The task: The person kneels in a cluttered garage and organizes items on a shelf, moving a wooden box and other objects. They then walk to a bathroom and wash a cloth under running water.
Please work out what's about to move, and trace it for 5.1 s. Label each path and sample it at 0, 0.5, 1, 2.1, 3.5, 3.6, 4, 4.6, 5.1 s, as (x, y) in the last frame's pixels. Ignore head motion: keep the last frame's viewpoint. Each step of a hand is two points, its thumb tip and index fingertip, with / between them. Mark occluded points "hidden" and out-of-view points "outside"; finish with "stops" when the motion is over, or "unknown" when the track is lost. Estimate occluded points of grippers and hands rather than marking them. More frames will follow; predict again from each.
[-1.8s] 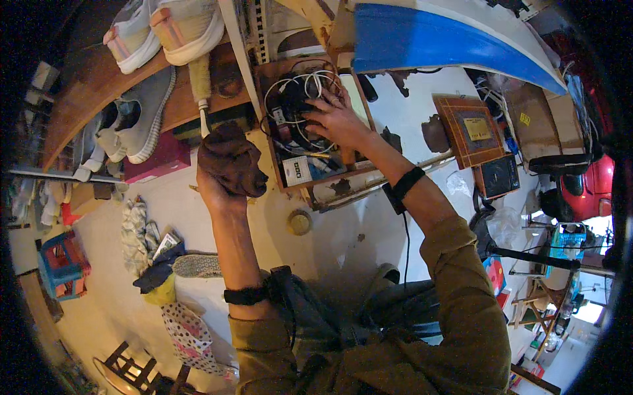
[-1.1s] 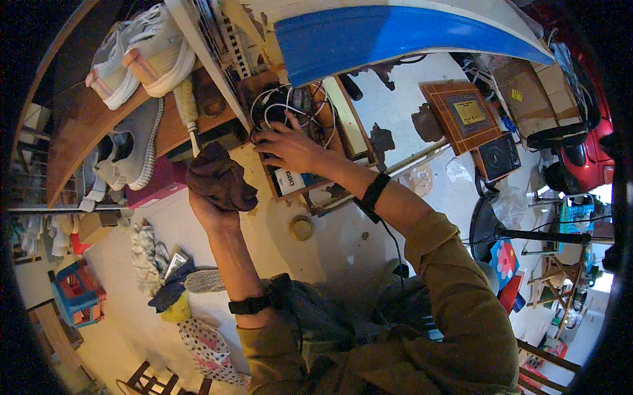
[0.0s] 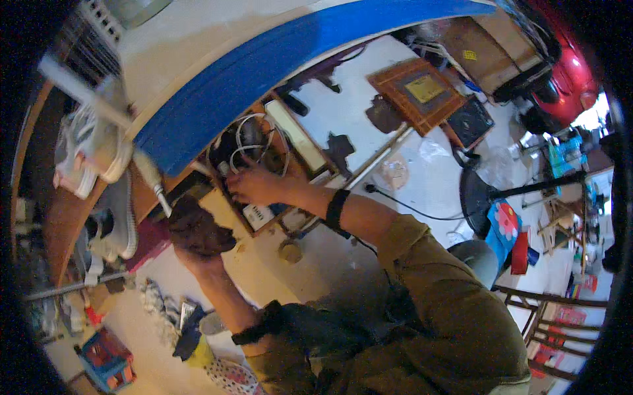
wooden box filled with cables: (267, 158) (267, 158) (267, 158) (250, 160) (253, 159) (265, 158) (258, 168) (257, 179) (267, 170)
dark purple-brown cloth: (200, 228) (202, 224) (204, 221) (223, 205) (202, 213) (203, 205) (221, 238) (226, 226) (227, 217)
left hand: (172, 219)/(180, 215) (183, 215)/(188, 214) (182, 216)/(184, 210) (199, 195)/(209, 184) (173, 198)/(187, 188) (183, 183)/(196, 178) (220, 219)/(227, 219) (212, 195)/(213, 197) (216, 185)/(227, 196)
right hand: (235, 202)/(231, 191) (269, 189)/(252, 177) (262, 187)/(247, 179) (302, 162)/(306, 162) (308, 169)/(312, 165) (314, 163)/(321, 165) (312, 167)/(311, 165) (312, 171)/(311, 167) (315, 163)/(320, 164)

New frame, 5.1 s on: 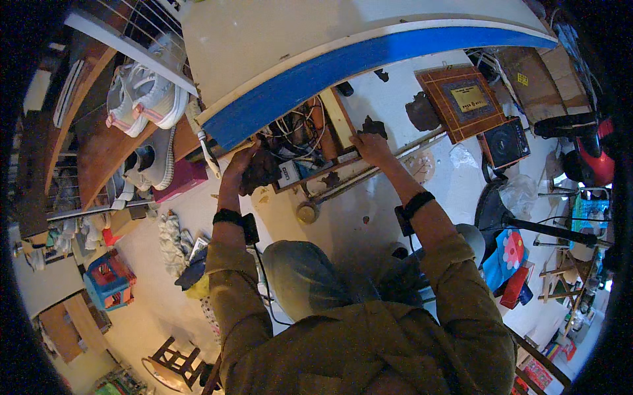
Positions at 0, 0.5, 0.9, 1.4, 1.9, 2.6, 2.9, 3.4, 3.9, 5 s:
wooden box filled with cables: (305, 136) (304, 135) (302, 131) (328, 152) (453, 199) hidden hidden hidden hidden hidden
dark purple-brown cloth: (259, 170) (264, 168) (269, 173) (282, 218) (369, 297) hidden hidden hidden hidden hidden
left hand: (256, 140)/(264, 151) (267, 142)/(269, 146) (266, 148)/(270, 149) (276, 185)/(289, 184) (378, 251)/(379, 236) unknown
right hand: (350, 140)/(354, 142) (348, 133)/(360, 142) (348, 124)/(362, 125) (375, 129)/(376, 141) (528, 212)/(494, 209) unknown

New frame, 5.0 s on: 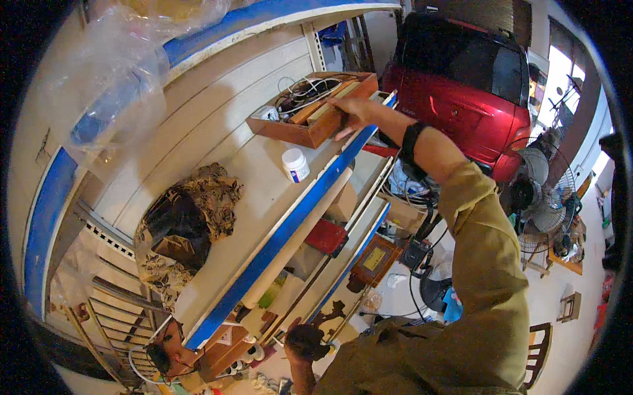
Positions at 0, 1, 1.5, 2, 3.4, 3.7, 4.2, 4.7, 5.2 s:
wooden box filled with cables: (313, 109) hidden hidden hidden (310, 114) (310, 114) (310, 114) (310, 114) (300, 130)
wooden lid with gold plaque: (375, 260) (375, 260) (375, 260) (371, 259) (428, 282) (416, 257) (385, 231) (386, 217) (377, 213)
dark purple-brown cloth: (307, 343) (318, 352) (338, 353) (340, 345) (343, 345) (353, 339) (354, 316) (379, 293) (383, 282)
left hand: (291, 326)/(300, 326) (329, 355)/(328, 347) (349, 355)/(348, 351) (352, 346)/(347, 342) (352, 326)/(350, 307) (355, 314)/(352, 300) (349, 297)/(339, 290) (372, 279)/(361, 278) (376, 270)/(364, 269)
right hand: (322, 104)/(320, 108) (395, 204)/(391, 219) (380, 301)/(381, 301) (373, 269)/(375, 272) (479, 271)/(476, 255) (461, 222)/(457, 203) (400, 126)/(397, 122) (287, 85)/(288, 85) (278, 100)/(273, 100)

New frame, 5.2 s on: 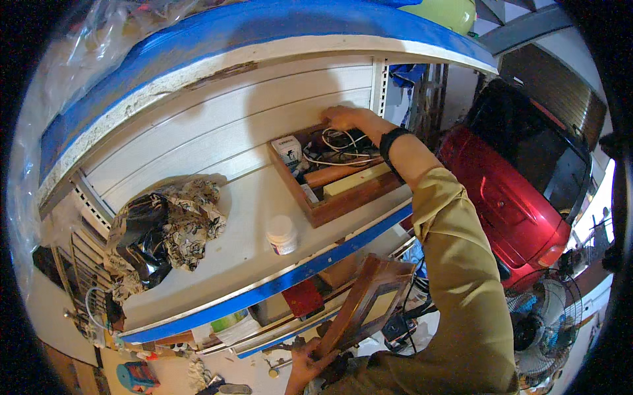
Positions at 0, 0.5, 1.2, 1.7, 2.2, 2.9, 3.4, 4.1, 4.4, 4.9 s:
wooden box filled with cables: (336, 170) (342, 168) (342, 168) (358, 165) (344, 161) (388, 168) (394, 171) (393, 176) (399, 176) (416, 179)
wooden lid with gold plaque: (368, 304) (368, 308) (350, 337) (363, 346) (348, 344) (354, 326) (357, 320) (351, 327) (347, 336) (344, 342)
dark purple-brown cloth: (336, 367) (329, 369) (298, 390) (302, 394) (295, 393) (301, 382) (308, 376) (301, 383) (296, 389) (290, 393)
left hand: (336, 354)/(326, 346) (331, 351)/(318, 346) (307, 373)/(301, 364) (307, 379)/(301, 369) (299, 379)/(295, 367) (307, 365)/(301, 357) (311, 360)/(307, 352) (305, 365)/(299, 359) (300, 371)/(293, 365) (294, 376)/(289, 369)
right hand: (327, 126)/(323, 123) (299, 187)/(316, 176) (349, 176)/(367, 171) (357, 195)/(359, 185) (364, 171)/(363, 169) (449, 170)/(444, 176) (452, 182)/(449, 183) (465, 210)/(447, 205) (434, 187)/(433, 187) (456, 183)/(453, 182)

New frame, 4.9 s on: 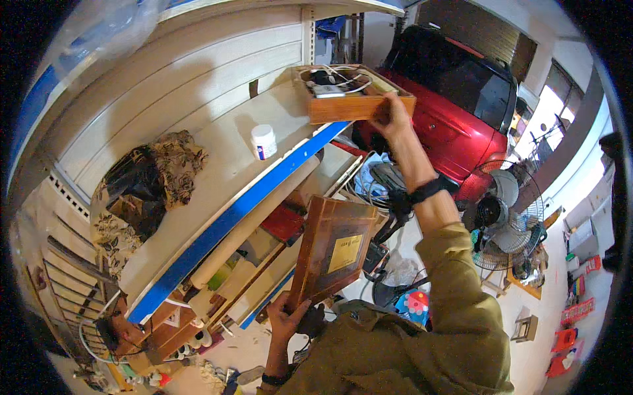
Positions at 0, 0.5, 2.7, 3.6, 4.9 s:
wooden box filled with cables: (351, 96) (331, 93) (302, 104) (291, 105) hidden
wooden lid with gold plaque: (336, 250) (338, 235) (340, 212) (343, 208) (338, 71)
dark purple-brown cloth: (312, 321) (317, 303) (340, 271) (345, 270) (318, 145)
left hand: (307, 300)/(299, 296) (314, 283)/(305, 276) (331, 257)/(321, 260) (336, 255)/(324, 255) (289, 101)/(305, 113)
right hand: (383, 90)/(381, 94) (398, 61)/(391, 66) (363, 91)/(340, 73) (353, 90)/(344, 76) (376, 58)/(364, 55)

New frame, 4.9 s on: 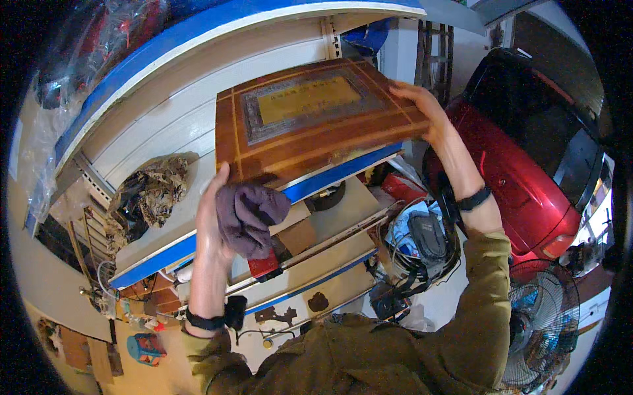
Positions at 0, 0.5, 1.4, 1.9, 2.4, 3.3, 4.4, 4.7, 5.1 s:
wooden lid with gold plaque: (312, 117) (293, 104) (295, 114) (297, 113) (299, 112) (294, 111) (296, 108) stops
dark purple-brown cloth: (250, 217) (248, 190) (245, 191) (247, 195) (253, 194) (289, 192) (303, 208) (301, 212) (299, 213)
left hand: (220, 166)/(247, 176) (239, 140)/(241, 148) (241, 149)/(240, 153) (242, 151)/(243, 155) (246, 151)/(244, 156) (262, 156)/(237, 150) (282, 164)/(248, 142) (281, 169)/(245, 145) (284, 171)/(246, 143)
right hand: (392, 91)/(381, 85) (352, 78)/(348, 81) (343, 92)/(339, 94) (344, 89)/(342, 94) (347, 91)/(343, 97) (360, 84)/(353, 88) (375, 76)/(373, 84) (368, 72)/(366, 78) (374, 75)/(374, 78)

